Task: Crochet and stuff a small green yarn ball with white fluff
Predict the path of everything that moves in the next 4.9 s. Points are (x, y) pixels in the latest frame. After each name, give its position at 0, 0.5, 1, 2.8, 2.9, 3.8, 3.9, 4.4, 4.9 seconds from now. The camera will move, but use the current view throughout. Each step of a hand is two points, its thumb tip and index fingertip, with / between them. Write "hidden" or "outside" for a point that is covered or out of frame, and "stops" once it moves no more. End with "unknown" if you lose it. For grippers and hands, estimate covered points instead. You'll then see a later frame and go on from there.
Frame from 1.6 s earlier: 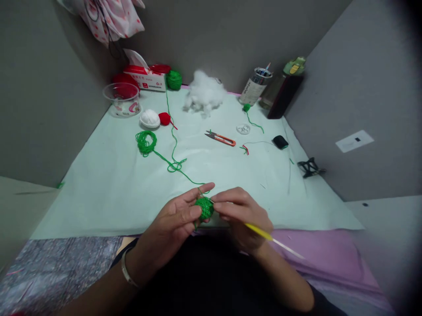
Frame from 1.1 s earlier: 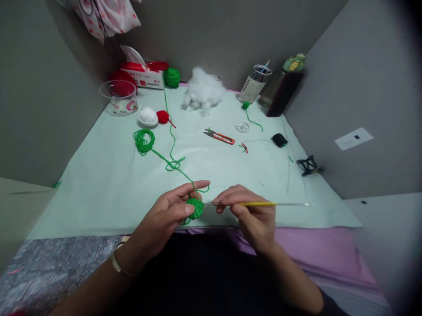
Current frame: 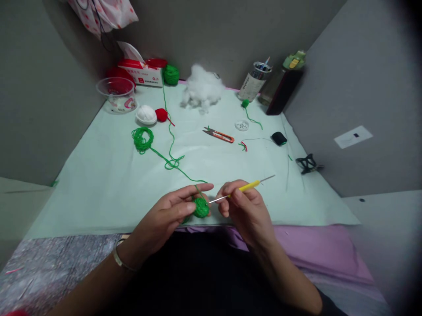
small green crocheted ball: (201, 207) (205, 208) (201, 210) (206, 204) (203, 205) (192, 211) (192, 211) (206, 205) (200, 206)
yellow-handled crochet hook: (245, 188) (246, 203) (241, 199) (224, 244) (227, 239) (251, 195) stops
left hand: (199, 201)/(211, 186) (209, 216)/(210, 181) (214, 217)/(208, 177) (207, 199)/(209, 178) (207, 199)/(216, 181) (194, 197)/(206, 181) (194, 192)/(208, 182) (204, 202)/(210, 179) (204, 214)/(205, 182)
right hand: (232, 190)/(224, 194) (218, 197)/(211, 196) (216, 208)/(208, 194) (208, 214)/(195, 221) unknown

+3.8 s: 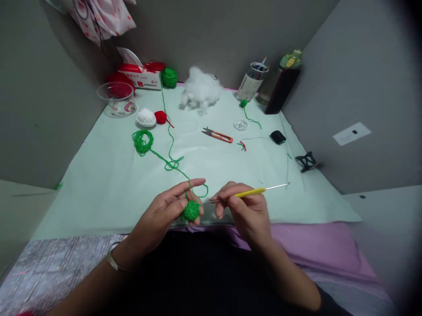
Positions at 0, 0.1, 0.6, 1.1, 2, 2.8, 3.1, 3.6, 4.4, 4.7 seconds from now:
small green crocheted ball: (192, 211) (191, 210) (205, 205) (199, 206) (199, 208) (201, 208) (201, 208) (203, 206) (204, 202) (202, 201)
yellow-handled crochet hook: (248, 193) (248, 194) (244, 191) (246, 193) (248, 194) (253, 201) (254, 214) (248, 251) (239, 233) (233, 239)
left hand: (193, 196)/(205, 181) (193, 192)/(207, 182) (202, 201)/(209, 179) (204, 213)/(204, 182) (206, 215)/(205, 181) (208, 214)/(205, 184) (210, 214)/(205, 182) (210, 210)/(206, 177) (209, 208)/(204, 176) (205, 201)/(211, 180)
right hand: (229, 197)/(220, 197) (228, 198)/(220, 197) (230, 194)/(221, 196) (224, 195)/(215, 196) (228, 198)/(219, 201) (226, 202)/(216, 204) (225, 210)/(214, 210) (213, 219)/(210, 211) (214, 209)/(207, 198) (209, 216)/(204, 207)

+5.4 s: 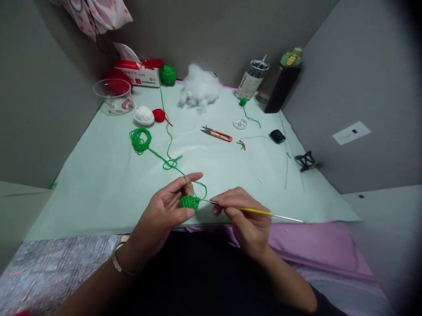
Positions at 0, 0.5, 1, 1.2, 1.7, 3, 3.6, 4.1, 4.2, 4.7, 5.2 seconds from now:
small green crocheted ball: (189, 203) (197, 205) (204, 204) (204, 204) (204, 204) (201, 198) (205, 198) (199, 205) (197, 204) (192, 207) (201, 206)
yellow-handled crochet hook: (251, 211) (251, 207) (245, 212) (244, 205) (248, 207) (235, 246) (230, 239) (246, 226) (249, 226) (252, 227) (242, 201)
left hand: (199, 208)/(199, 174) (203, 212)/(205, 182) (210, 205)/(202, 175) (209, 207)/(200, 174) (208, 205)/(194, 167) (208, 197)/(196, 171) (205, 196)/(202, 175) (203, 204)/(203, 173) (204, 205)/(203, 172) (203, 212)/(199, 173) (205, 209)/(201, 175)
right hand: (224, 206)/(219, 203) (225, 205)/(219, 202) (219, 204)/(214, 200) (221, 203)/(216, 200) (226, 203)/(221, 201) (208, 218)/(201, 210) (212, 212)/(208, 201) (216, 213)/(206, 205) (220, 215)/(210, 207) (221, 219)/(213, 212) (226, 199)/(222, 196)

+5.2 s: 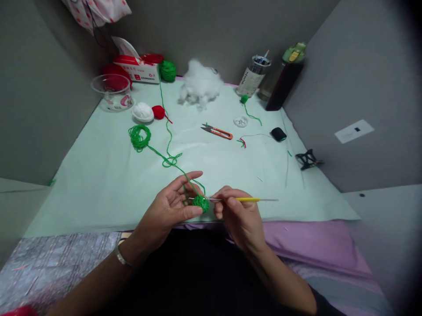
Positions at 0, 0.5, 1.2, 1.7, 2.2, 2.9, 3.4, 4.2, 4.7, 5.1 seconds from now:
small green crocheted ball: (201, 205) (193, 204) (196, 195) (195, 195) (196, 196) (195, 197) (203, 200) (197, 197) (198, 198) (200, 200)
yellow-handled crochet hook: (243, 199) (250, 198) (256, 200) (252, 200) (251, 199) (247, 215) (252, 208) (257, 199) (252, 202) (246, 202)
left hand: (205, 208)/(201, 173) (201, 203)/(202, 175) (195, 184)/(202, 183) (195, 184)/(200, 185) (196, 184)/(199, 186) (196, 186)/(198, 186) (205, 194)/(209, 182) (196, 186)/(201, 185) (198, 189)/(202, 187) (203, 195)/(197, 165)
right hand: (227, 197)/(222, 195) (231, 197)/(228, 194) (229, 191)/(222, 189) (223, 193)/(216, 190) (223, 192)/(216, 190) (216, 200)/(208, 194) (219, 191)/(213, 187) (230, 190)/(221, 190) (222, 194)/(215, 194) (218, 199)/(211, 193)

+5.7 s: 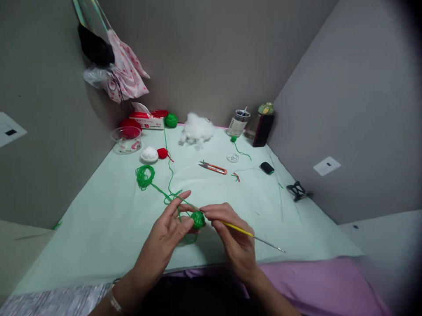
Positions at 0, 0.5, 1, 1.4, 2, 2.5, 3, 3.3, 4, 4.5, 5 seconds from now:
small green crocheted ball: (198, 219) (204, 235) (202, 225) (199, 226) (205, 235) (200, 230) (208, 242) (202, 241) (201, 238) (198, 236) (196, 235)
yellow-handled crochet hook: (236, 228) (240, 239) (226, 258) (245, 218) (243, 239) (228, 264) (238, 231) (227, 259) (250, 233) (226, 254) (249, 227)
left hand: (196, 215)/(190, 192) (209, 225)/(203, 197) (206, 220)/(196, 196) (199, 218)/(196, 197) (203, 224)/(206, 205) (206, 229)/(198, 200) (208, 235)/(208, 210) (205, 223)/(201, 203) (204, 222)/(205, 208) (204, 219)/(199, 203) (200, 216)/(197, 208)
right hand: (213, 221)/(202, 217) (214, 226)/(203, 222) (212, 235)/(206, 222) (231, 215)/(222, 216) (217, 227)/(209, 222) (211, 233)/(202, 225) (217, 225)/(207, 224) (206, 236)/(195, 226) (224, 226)/(216, 222) (206, 232)/(195, 225) (230, 220)/(222, 220)

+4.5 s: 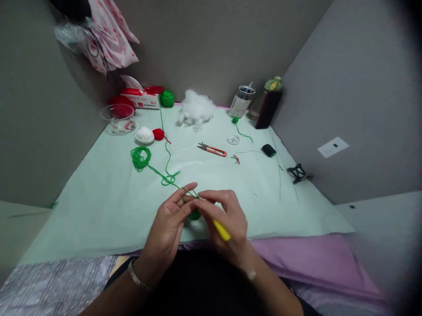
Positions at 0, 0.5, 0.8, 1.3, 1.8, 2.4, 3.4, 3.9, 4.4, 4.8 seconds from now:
yellow-handled crochet hook: (222, 230) (247, 204) (242, 210) (244, 210) (256, 211) (249, 221) (248, 220) (232, 209) (222, 218) (230, 218)
left hand: (200, 198)/(196, 183) (196, 195)/(194, 188) (199, 198)/(194, 196) (200, 199)/(193, 195) (197, 199)/(187, 174) (197, 202)/(191, 185) (199, 206)/(192, 188) (198, 201)/(192, 186) (199, 204)/(198, 191) (196, 199)/(191, 191)
right hand: (202, 210)/(190, 203) (227, 199)/(218, 199) (217, 205)/(210, 202) (217, 205)/(209, 202) (229, 204)/(221, 203) (220, 213)/(209, 212) (220, 213)/(210, 212) (211, 205)/(205, 199) (198, 211)/(205, 205) (214, 207)/(208, 196)

